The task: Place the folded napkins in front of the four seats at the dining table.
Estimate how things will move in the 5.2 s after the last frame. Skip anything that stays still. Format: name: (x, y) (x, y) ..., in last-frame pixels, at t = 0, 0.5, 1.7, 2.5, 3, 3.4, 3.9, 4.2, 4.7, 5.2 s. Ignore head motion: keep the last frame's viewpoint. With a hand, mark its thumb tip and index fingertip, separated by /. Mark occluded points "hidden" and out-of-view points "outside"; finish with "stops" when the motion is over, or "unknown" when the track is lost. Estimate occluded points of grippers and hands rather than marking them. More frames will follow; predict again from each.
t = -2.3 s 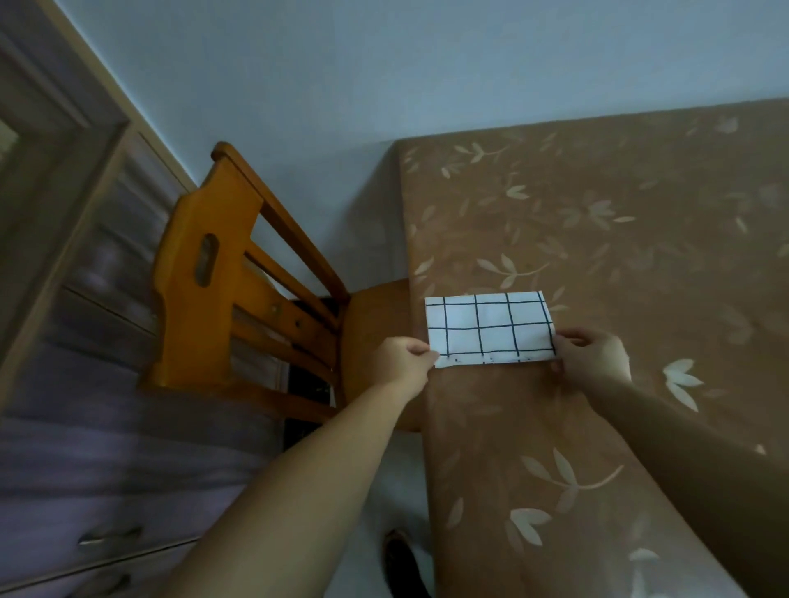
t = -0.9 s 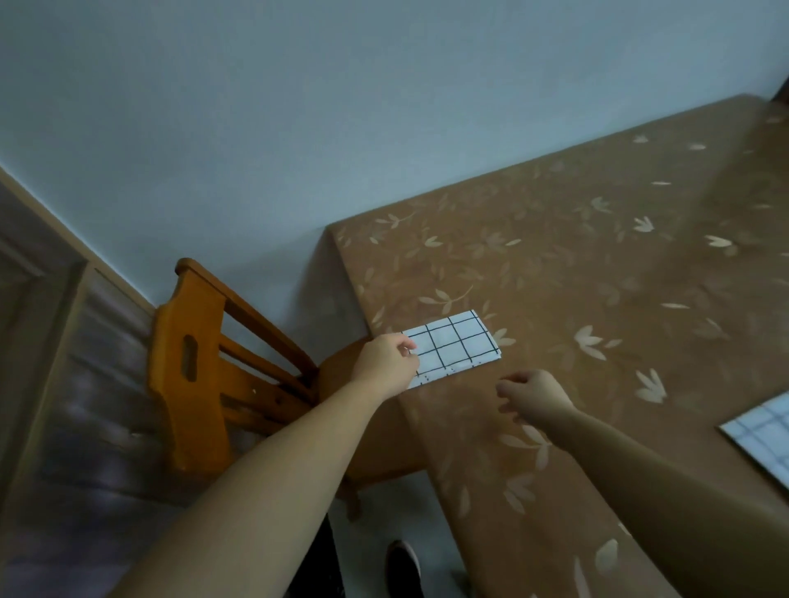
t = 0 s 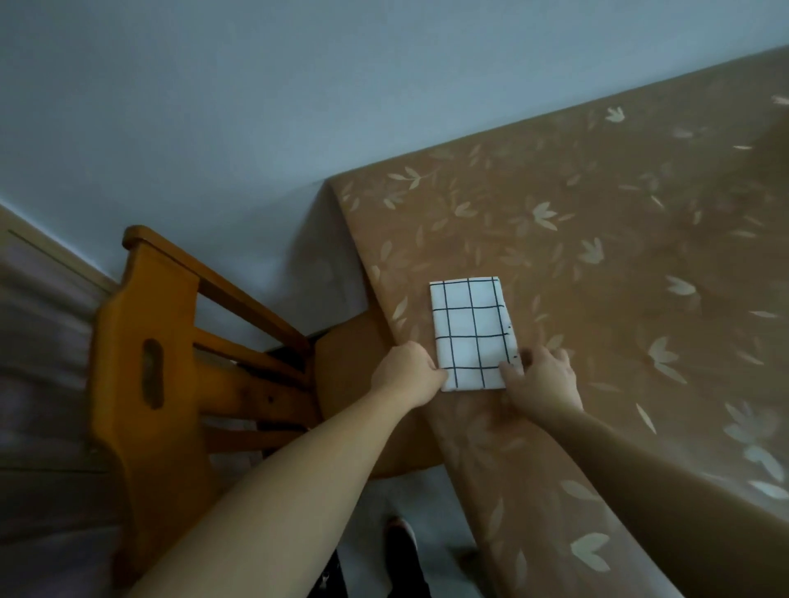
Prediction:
white napkin with black grid: (473, 334) (458, 332) (445, 322) (440, 324) (438, 324) (445, 318) stops
left hand: (443, 370)/(431, 389) (448, 367)/(441, 379) (455, 356)/(440, 306) (459, 355)/(438, 308) (455, 357)/(433, 309) (448, 337)/(421, 290) (543, 385)/(499, 325) (638, 473)/(581, 400) outside outside
right hand: (508, 362)/(523, 353) (506, 350)/(498, 342) (444, 302)/(439, 269) (443, 292)/(447, 265) (442, 296)/(446, 266) (468, 309)/(473, 270) (654, 389)/(655, 332) outside outside outside

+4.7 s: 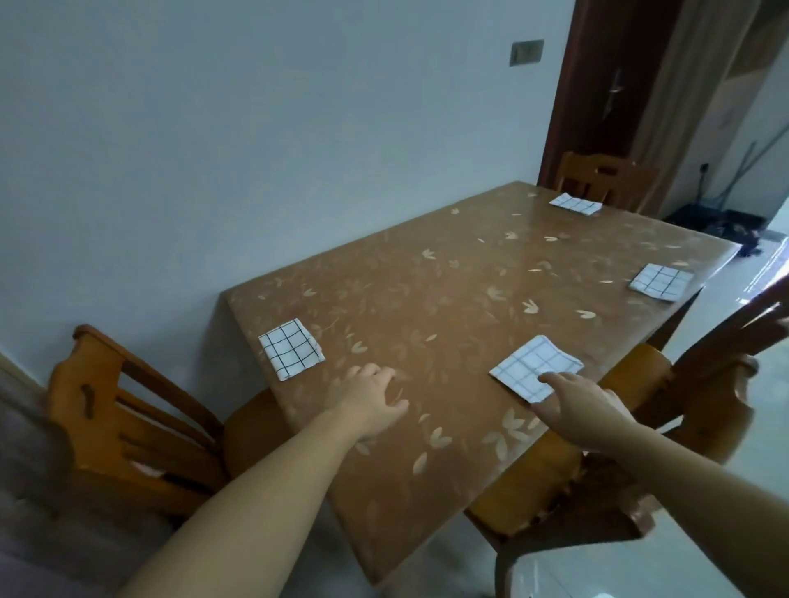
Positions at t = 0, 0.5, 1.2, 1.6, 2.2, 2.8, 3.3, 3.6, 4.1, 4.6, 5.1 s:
white napkin with blue grid: (536, 367) (536, 367) (536, 367) (537, 369) (526, 382) stops
left hand: (409, 395)/(398, 373) (589, 416)/(553, 390) (530, 370)/(499, 360) (522, 386)/(504, 391) (514, 403)/(516, 405) (521, 407)/(517, 416) (540, 395)/(504, 369) (540, 408)/(493, 374) (525, 412)/(513, 418) (525, 418)/(520, 424) (522, 416)/(519, 422)
right hand: (528, 396)/(536, 371) (694, 427)/(683, 398) (593, 343)/(589, 329) (570, 342)/(579, 348) (557, 364)/(562, 367) (560, 363)/(567, 364) (544, 382)/(519, 374) (555, 363)/(532, 346) (567, 367)/(570, 370) stops

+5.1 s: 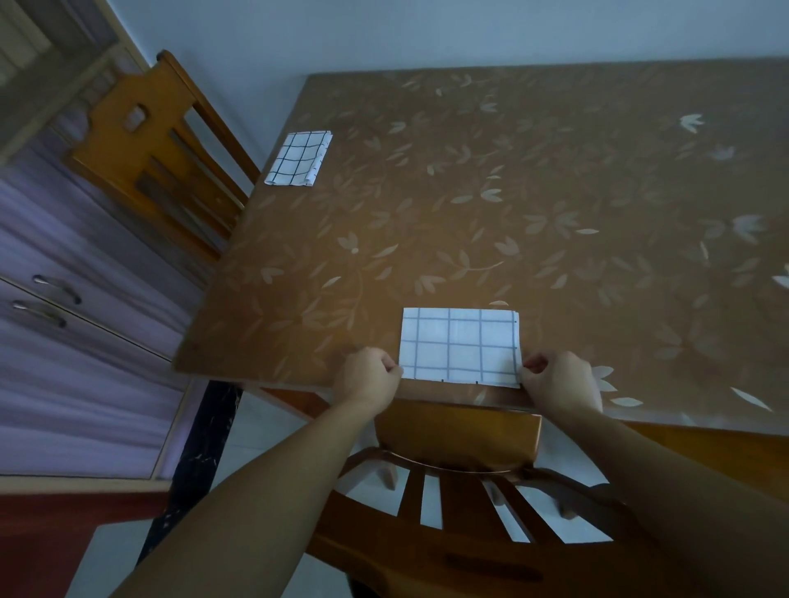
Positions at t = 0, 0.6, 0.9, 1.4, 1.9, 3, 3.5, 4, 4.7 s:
left hand: (399, 365)/(394, 367) (459, 336)/(439, 294) (534, 369)/(516, 320) outside outside outside outside outside outside
right hand: (522, 365)/(521, 369) (570, 348)/(585, 317) (770, 453)/outside outside outside outside outside outside outside

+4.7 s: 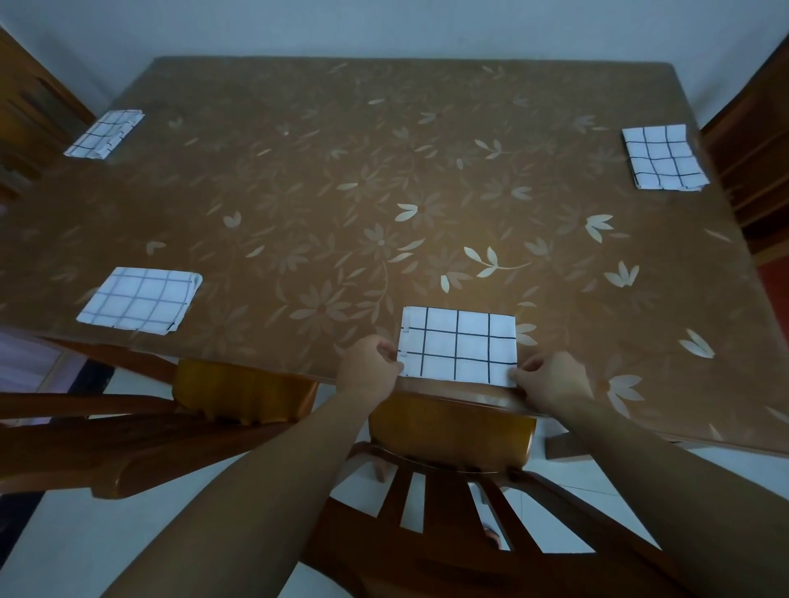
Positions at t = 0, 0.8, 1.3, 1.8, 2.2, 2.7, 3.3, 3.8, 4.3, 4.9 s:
left hand: (400, 362)/(393, 347) (397, 362)/(391, 355) (395, 360)/(391, 354) (388, 314)/(387, 317) (490, 328)/(482, 286) outside/(788, 416) outside outside outside (747, 98)/(708, 117)
right hand: (510, 368)/(514, 381) (510, 374)/(515, 389) (509, 374)/(514, 391) (555, 298)/(568, 322) (741, 336)/(756, 317) outside outside outside outside outside/(750, 33)

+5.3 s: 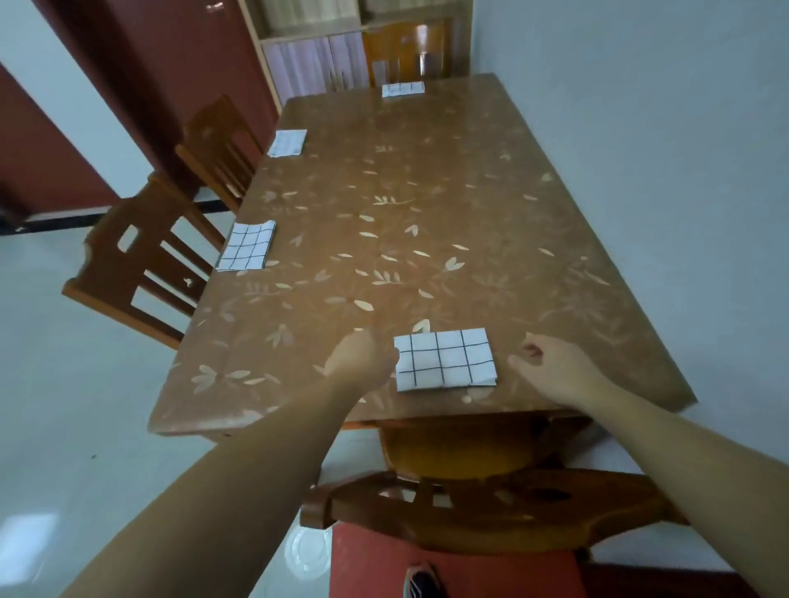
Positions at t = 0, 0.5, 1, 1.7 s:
left hand: (392, 349)/(385, 356) (403, 375)/(393, 382) (404, 389)/(403, 384) (398, 389)/(397, 376)
right hand: (508, 355)/(520, 343) (490, 367)/(504, 384) (500, 388)/(505, 397) (487, 389)/(498, 390)

